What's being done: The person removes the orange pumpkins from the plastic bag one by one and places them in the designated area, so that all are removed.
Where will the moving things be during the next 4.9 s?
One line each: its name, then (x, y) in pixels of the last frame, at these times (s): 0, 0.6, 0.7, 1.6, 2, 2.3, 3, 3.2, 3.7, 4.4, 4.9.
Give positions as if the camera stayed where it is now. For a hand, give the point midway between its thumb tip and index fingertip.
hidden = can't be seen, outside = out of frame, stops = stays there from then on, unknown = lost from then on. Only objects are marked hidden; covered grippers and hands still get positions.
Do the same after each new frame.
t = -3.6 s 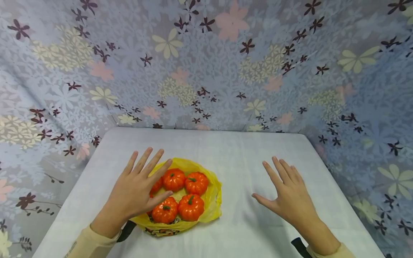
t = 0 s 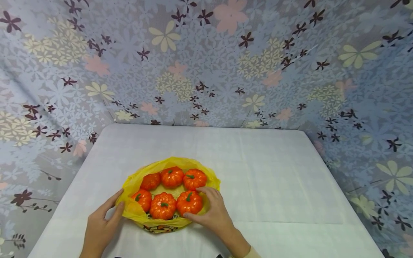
small orange pumpkin: (190, 204) (189, 204) (189, 204) (189, 204) (196, 195) (210, 187) (230, 178) (236, 176) (245, 171) (245, 169) (245, 167)
right hand: (195, 201) (193, 202) (194, 202) (193, 202) (201, 195) (215, 186) (236, 178) (242, 175) (251, 171) stops

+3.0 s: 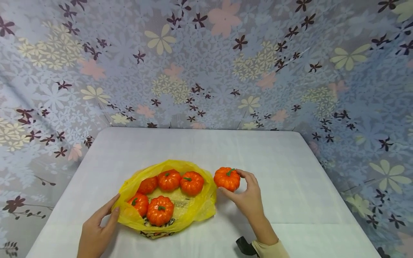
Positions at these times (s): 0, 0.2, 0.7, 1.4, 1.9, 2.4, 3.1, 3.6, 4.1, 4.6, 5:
small orange pumpkin: (227, 179) (233, 177) (242, 172) (242, 170) (242, 169) stops
right hand: (233, 179) (238, 176) (247, 172) (248, 169) (247, 169) (248, 167) (245, 164) (232, 164) (222, 172) (211, 180) (202, 185)

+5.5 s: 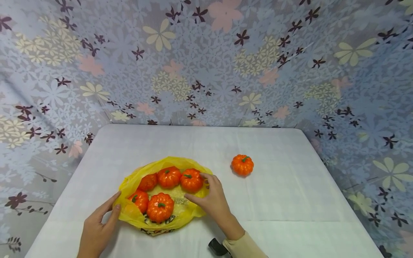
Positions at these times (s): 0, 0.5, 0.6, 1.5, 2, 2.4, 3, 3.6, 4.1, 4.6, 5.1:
small orange pumpkin: (192, 181) (192, 179) (192, 179) (192, 181) (192, 181) (195, 177) (211, 175) (243, 179) (264, 175) (272, 170) (269, 167)
right hand: (198, 184) (199, 181) (198, 180) (198, 180) (198, 181) (202, 177) (218, 176) (251, 179) (271, 175) (281, 170) (277, 168)

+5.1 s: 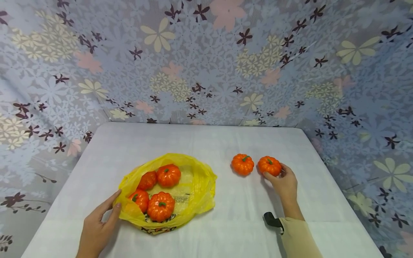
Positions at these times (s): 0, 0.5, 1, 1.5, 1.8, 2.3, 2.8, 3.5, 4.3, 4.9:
small orange pumpkin: (161, 206) (161, 206) (161, 206) (161, 206) (161, 206) (161, 206) (161, 206) (161, 206) (160, 203) (162, 197)
right hand: (278, 167) (279, 165) (274, 157) (256, 158) (242, 163) (209, 178) (189, 189) (171, 197) (165, 202) (168, 196)

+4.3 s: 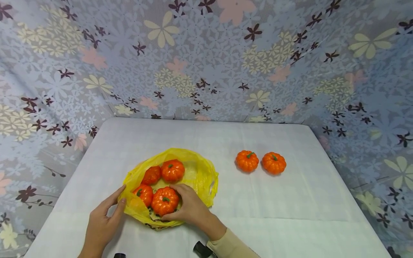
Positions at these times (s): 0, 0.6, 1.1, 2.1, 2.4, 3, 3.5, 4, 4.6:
small orange pumpkin: (165, 201) (168, 196) (178, 185) (213, 180) (226, 180) (247, 183) (268, 187) (287, 187) (301, 178)
right hand: (170, 201) (173, 195) (184, 185) (218, 181) (231, 181) (252, 184) (274, 187) (292, 187) (308, 177)

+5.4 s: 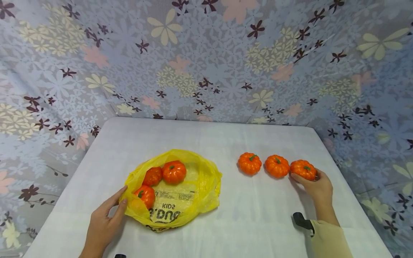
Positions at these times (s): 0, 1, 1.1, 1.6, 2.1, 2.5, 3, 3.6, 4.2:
right hand: (310, 170) (316, 163) (314, 162) (298, 160) (279, 161) (259, 162) (241, 163) (221, 167) (205, 172)

